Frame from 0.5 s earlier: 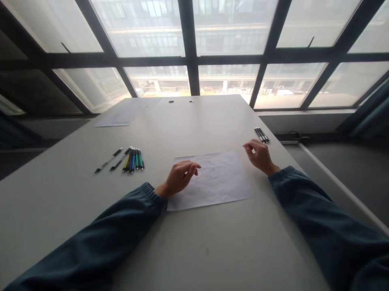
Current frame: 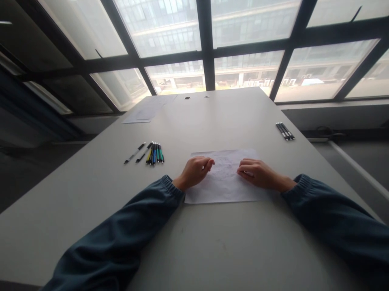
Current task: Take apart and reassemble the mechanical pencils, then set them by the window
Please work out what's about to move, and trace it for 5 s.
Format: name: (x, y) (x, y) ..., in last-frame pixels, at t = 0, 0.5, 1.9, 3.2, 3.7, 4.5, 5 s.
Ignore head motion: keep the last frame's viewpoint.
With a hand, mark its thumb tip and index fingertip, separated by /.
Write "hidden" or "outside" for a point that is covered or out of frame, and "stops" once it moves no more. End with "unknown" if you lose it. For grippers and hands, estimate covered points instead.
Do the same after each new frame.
black mechanical pencil (outer barrel): (151, 154) hidden (147, 152) (232, 156) stops
left hand: (212, 161)/(211, 168) (161, 144)/(160, 144) (153, 148)/(150, 148) (216, 159)/(214, 155) stops
right hand: (240, 173)/(240, 177) (240, 173)/(240, 177) (240, 171)/(240, 176) (247, 158)/(247, 155) stops

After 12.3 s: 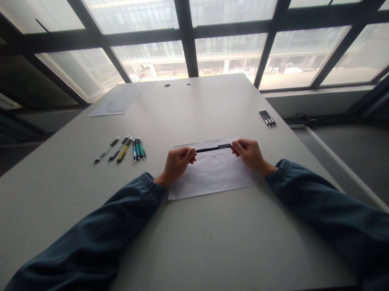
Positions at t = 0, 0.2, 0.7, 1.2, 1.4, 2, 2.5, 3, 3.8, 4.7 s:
black mechanical pencil (outer barrel): (214, 148) (214, 148) (214, 148) (214, 148) (214, 149) (214, 151) (215, 152) stops
left hand: (196, 149)/(196, 157) (196, 149)/(195, 157) (195, 149)/(195, 159) (195, 149)/(196, 159) (195, 149)/(196, 159) (196, 149)/(196, 159) (197, 151)/(200, 148) (200, 155)/(200, 154) (198, 157)/(198, 163) (198, 155)/(202, 150)
right hand: (232, 142)/(233, 152) (232, 142)/(233, 152) (232, 142)/(233, 152) (232, 142)/(234, 153) (232, 142)/(234, 153) (234, 139)/(231, 143) (222, 155)/(220, 155) stops

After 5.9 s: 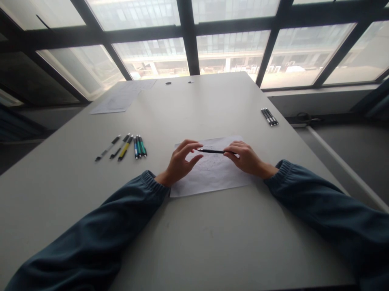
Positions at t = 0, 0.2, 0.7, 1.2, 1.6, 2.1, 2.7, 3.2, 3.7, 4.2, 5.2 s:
black mechanical pencil (outer barrel): (217, 152) (218, 152) (216, 155) (219, 151) (221, 147) (234, 136) (227, 147) (222, 147) stops
thin inner lead tube of pencil: hidden hidden hidden hidden (205, 151) (202, 141) (210, 156) (214, 158) (221, 156) stops
left hand: (204, 157)/(203, 147) (202, 154)/(203, 148) (199, 153)/(204, 150) (204, 155)/(205, 151) (201, 152)/(202, 152) (192, 145)/(194, 146) (201, 157)/(203, 158) (205, 158)/(205, 159) (202, 159)/(203, 160) (201, 155)/(203, 155) (203, 159)/(203, 160)
right hand: (224, 154)/(223, 155) (224, 155)/(223, 155) (223, 158)/(222, 157) (226, 152)/(223, 151) (228, 148)/(226, 146) (239, 137)/(237, 135) (231, 148)/(228, 146) (222, 161)/(223, 161) (231, 156)/(232, 158) (234, 145)/(232, 148) (230, 154)/(230, 156)

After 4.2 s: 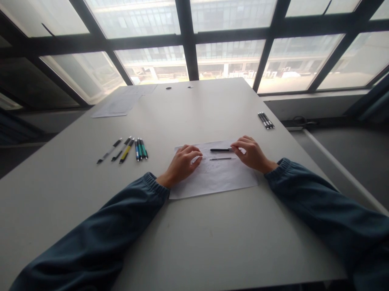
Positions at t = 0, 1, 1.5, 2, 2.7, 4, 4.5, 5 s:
right hand: (233, 148)/(231, 151) (229, 157)/(229, 158) (228, 157)/(230, 159) (226, 158)/(228, 160) (220, 162)/(221, 163) (224, 157)/(223, 161) (223, 157)/(223, 161) (221, 159)/(221, 163)

